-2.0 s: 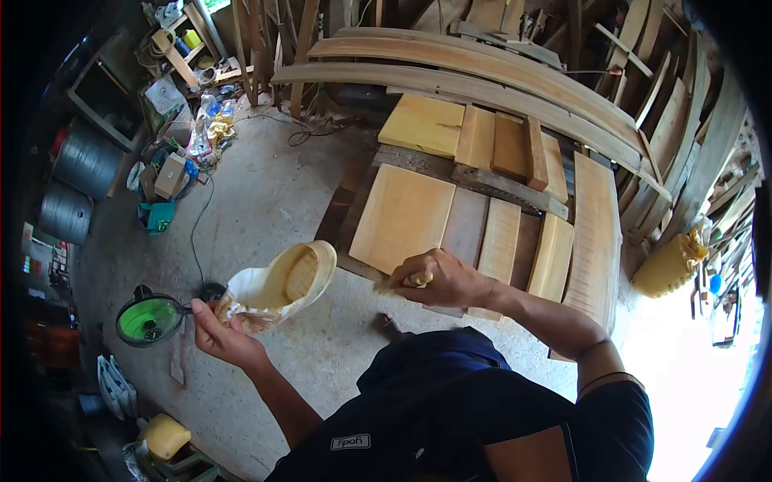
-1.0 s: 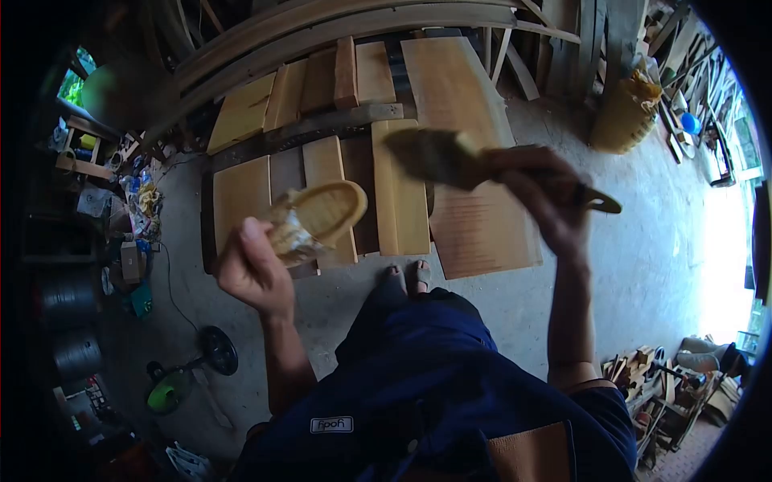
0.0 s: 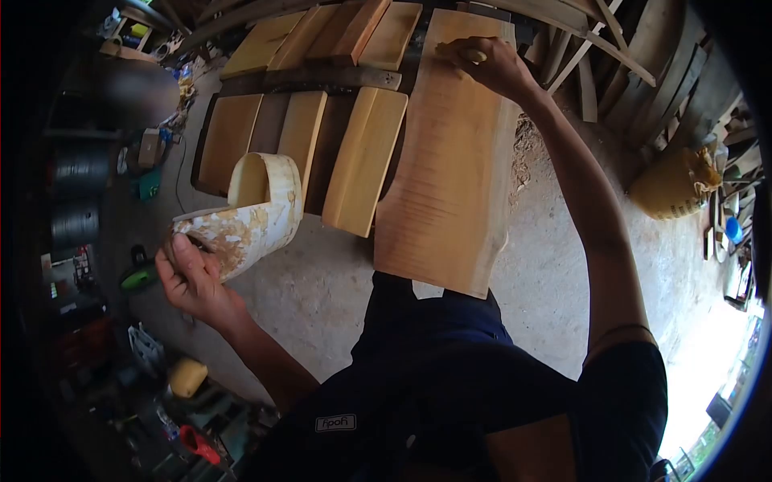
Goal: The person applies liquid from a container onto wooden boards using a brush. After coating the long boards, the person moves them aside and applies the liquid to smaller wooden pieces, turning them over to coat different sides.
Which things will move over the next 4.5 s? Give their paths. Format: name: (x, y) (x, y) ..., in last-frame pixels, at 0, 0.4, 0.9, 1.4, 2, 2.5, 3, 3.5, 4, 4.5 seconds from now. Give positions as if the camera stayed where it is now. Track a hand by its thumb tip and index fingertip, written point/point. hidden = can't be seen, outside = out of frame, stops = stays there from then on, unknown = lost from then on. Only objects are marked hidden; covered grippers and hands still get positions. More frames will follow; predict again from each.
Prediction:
cut-open white plastic jug: (247, 219) (289, 282) (306, 295) (386, 208) (359, 225) (345, 179) (419, 81) (446, 110) (477, 47) (548, 5)
yellow-handled paintbrush: (462, 54) (449, 265) (510, 90) (502, 221) (513, 63) (497, 71) (510, 58) outside outside outside
left hand: (176, 237)/(186, 237) (205, 319)/(222, 319) (223, 356)/(240, 352) (262, 303)/(302, 312) (261, 309)/(278, 307) (251, 240)/(262, 246) (329, 101)/(345, 121) (397, 121)/(376, 129) (489, 51)/(455, 34) (547, 10)/outside
right hand: (457, 60)/(451, 54) (451, 265)/(437, 252) (505, 99)/(498, 93) (502, 232)/(488, 227) (508, 61)/(499, 55) (494, 72)/(482, 67) (505, 60)/(494, 59) outside (523, 1)/outside outside

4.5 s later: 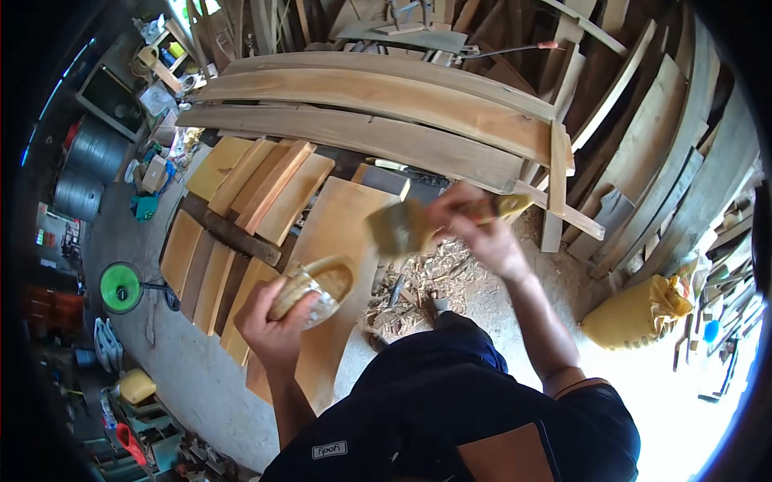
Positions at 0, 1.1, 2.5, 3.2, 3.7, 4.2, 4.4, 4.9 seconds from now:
cut-open white plastic jug: (314, 292) (249, 268) (284, 173) (295, 179) (310, 160) (275, 187) (280, 183) (319, 164)
yellow-handled paintbrush: (444, 218) (476, 138) (423, 123) (461, 107) (565, 163) (505, 140) (408, 151) (389, 80)
short narrow wooden slat: (558, 169) (558, 169) (558, 169) (558, 169) (560, 165) (487, 138) (391, 166) (369, 164)
left hand: (316, 294)/(290, 280) (227, 272)/(212, 273) (257, 185)/(238, 189) (275, 187)/(255, 184) (268, 158)/(254, 154) (238, 187)/(225, 187) (240, 188)/(225, 187) (316, 171)/(287, 163)
right hand: (443, 216)/(435, 208) (455, 142)/(465, 140) (411, 130)/(420, 127) (455, 106)/(456, 105) (553, 167)/(570, 173) (498, 149)/(501, 134) (407, 170)/(412, 159) (377, 78)/(383, 84)

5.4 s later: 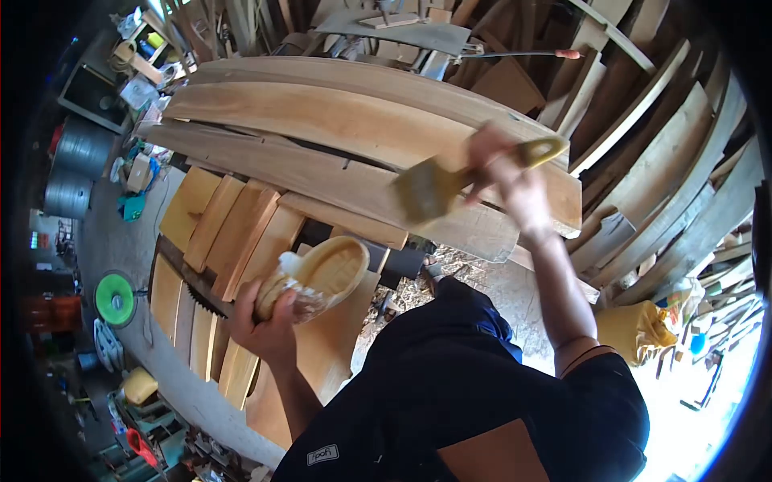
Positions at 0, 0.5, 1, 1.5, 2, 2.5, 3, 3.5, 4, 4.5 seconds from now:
cut-open white plastic jug: (316, 281) (281, 269) (270, 305) (289, 265) (330, 232) (331, 229) (344, 195) (325, 202) (349, 175) (368, 165)
yellow-handled paintbrush: (473, 176) (513, 166) (289, 84) (432, 98) (590, 184) (432, 119) (593, 157) (419, 77) (456, 79) (556, 123)
left hand: (291, 290)/(264, 279) (244, 281)/(225, 276) (235, 327)/(220, 333) (240, 287)/(222, 290) (269, 241)/(252, 236) (258, 231)/(241, 231) (290, 189)/(262, 197) (273, 204)/(250, 216) (308, 176)/(278, 188) (331, 177)/(303, 172)
right hand: (481, 154)/(470, 153) (491, 158)/(507, 161) (277, 83)/(283, 85) (428, 91)/(427, 97) (586, 167)/(590, 178) (426, 113)/(422, 116) (589, 152)/(591, 154) (404, 69)/(417, 69) (457, 75)/(453, 74) (553, 114)/(554, 122)

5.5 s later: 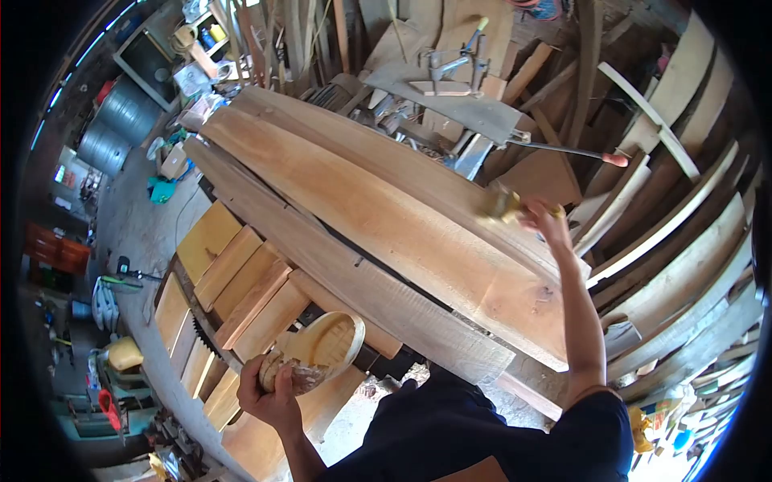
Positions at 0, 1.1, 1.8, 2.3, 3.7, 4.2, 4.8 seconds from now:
cut-open white plastic jug: (314, 355) (293, 456) (258, 426) (257, 414) (295, 369) (291, 358) (288, 349)
yellow-handled paintbrush: (516, 207) (336, 454) (451, 370) (394, 330) (540, 285) (492, 214) (351, 123)
left hand: (280, 365)/(266, 358) (303, 458)/(283, 452) (232, 421)/(219, 416) (226, 415)/(213, 409) (266, 371)/(249, 365) (269, 367)/(247, 361) (266, 361)/(249, 362)
right hand: (533, 201)/(526, 198) (332, 458)/(330, 448) (433, 348)/(457, 357) (386, 332)/(397, 321) (556, 264)/(550, 272) (467, 193)/(481, 194) (349, 118)/(353, 120)

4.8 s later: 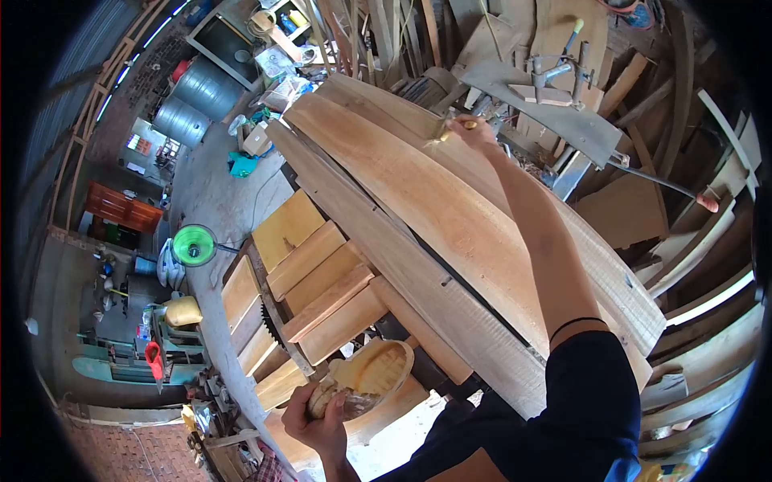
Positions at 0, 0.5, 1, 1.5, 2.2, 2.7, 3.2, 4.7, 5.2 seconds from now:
cut-open white plastic jug: (362, 381) (411, 385) (350, 431) (345, 428) (336, 431) (314, 420) (328, 403) (344, 441) (322, 434)
yellow-handled paintbrush: (451, 129) (645, 305) (603, 372) (524, 328) (601, 375) (396, 191) (421, 171) (544, 442) (429, 314)
left hand: (337, 391)/(318, 387) (386, 386)/(365, 374) (321, 426)/(306, 415) (309, 424)/(295, 410) (319, 428)/(300, 418) (302, 426)/(285, 423) (310, 412)/(292, 407) (319, 431)/(306, 420) (292, 428)/(278, 419)
right hand: (449, 124)/(452, 125) (649, 309)/(647, 307) (603, 354)/(606, 355) (538, 322)/(536, 318) (597, 345)/(604, 352) (362, 169)/(384, 171) (423, 167)/(431, 161) (549, 429)/(561, 427) (424, 315)/(433, 301)

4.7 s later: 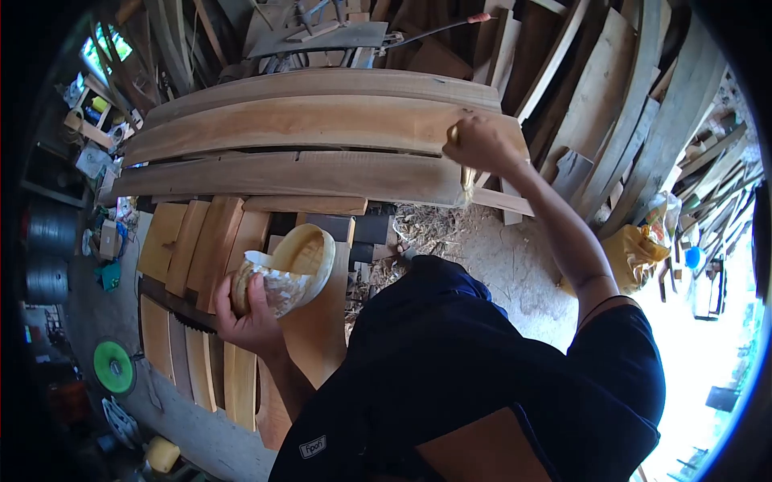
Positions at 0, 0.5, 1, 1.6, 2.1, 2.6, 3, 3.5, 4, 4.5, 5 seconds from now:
cut-open white plastic jug: (286, 272) (262, 289) (208, 312) (210, 378) (220, 459) (208, 421) (218, 371) (263, 298) (263, 218) (278, 188) (330, 169)
yellow-handled paintbrush: (463, 163) (293, 157) (429, 155) (278, 220) (271, 376) (293, 266) (224, 288) (283, 235) (297, 176) (311, 167) (383, 165)
left hand: (252, 274)/(233, 273) (229, 307)/(211, 310) (180, 336)/(171, 341) (184, 413)/(184, 418) outside (187, 462)/(188, 462) (192, 398)/(182, 397) (231, 303)/(212, 296) (291, 228)/(264, 200) (283, 191)/(258, 171) (325, 162)/(293, 151)
right hand: (450, 142)/(461, 142) (287, 154)/(290, 150) (395, 141)/(426, 148) (250, 216)/(263, 214) (261, 375)/(265, 374) (295, 281)/(291, 270) (229, 277)/(222, 282) (279, 229)/(285, 247) (284, 184)/(292, 193) (318, 184)/(300, 182) (366, 200)/(343, 157)

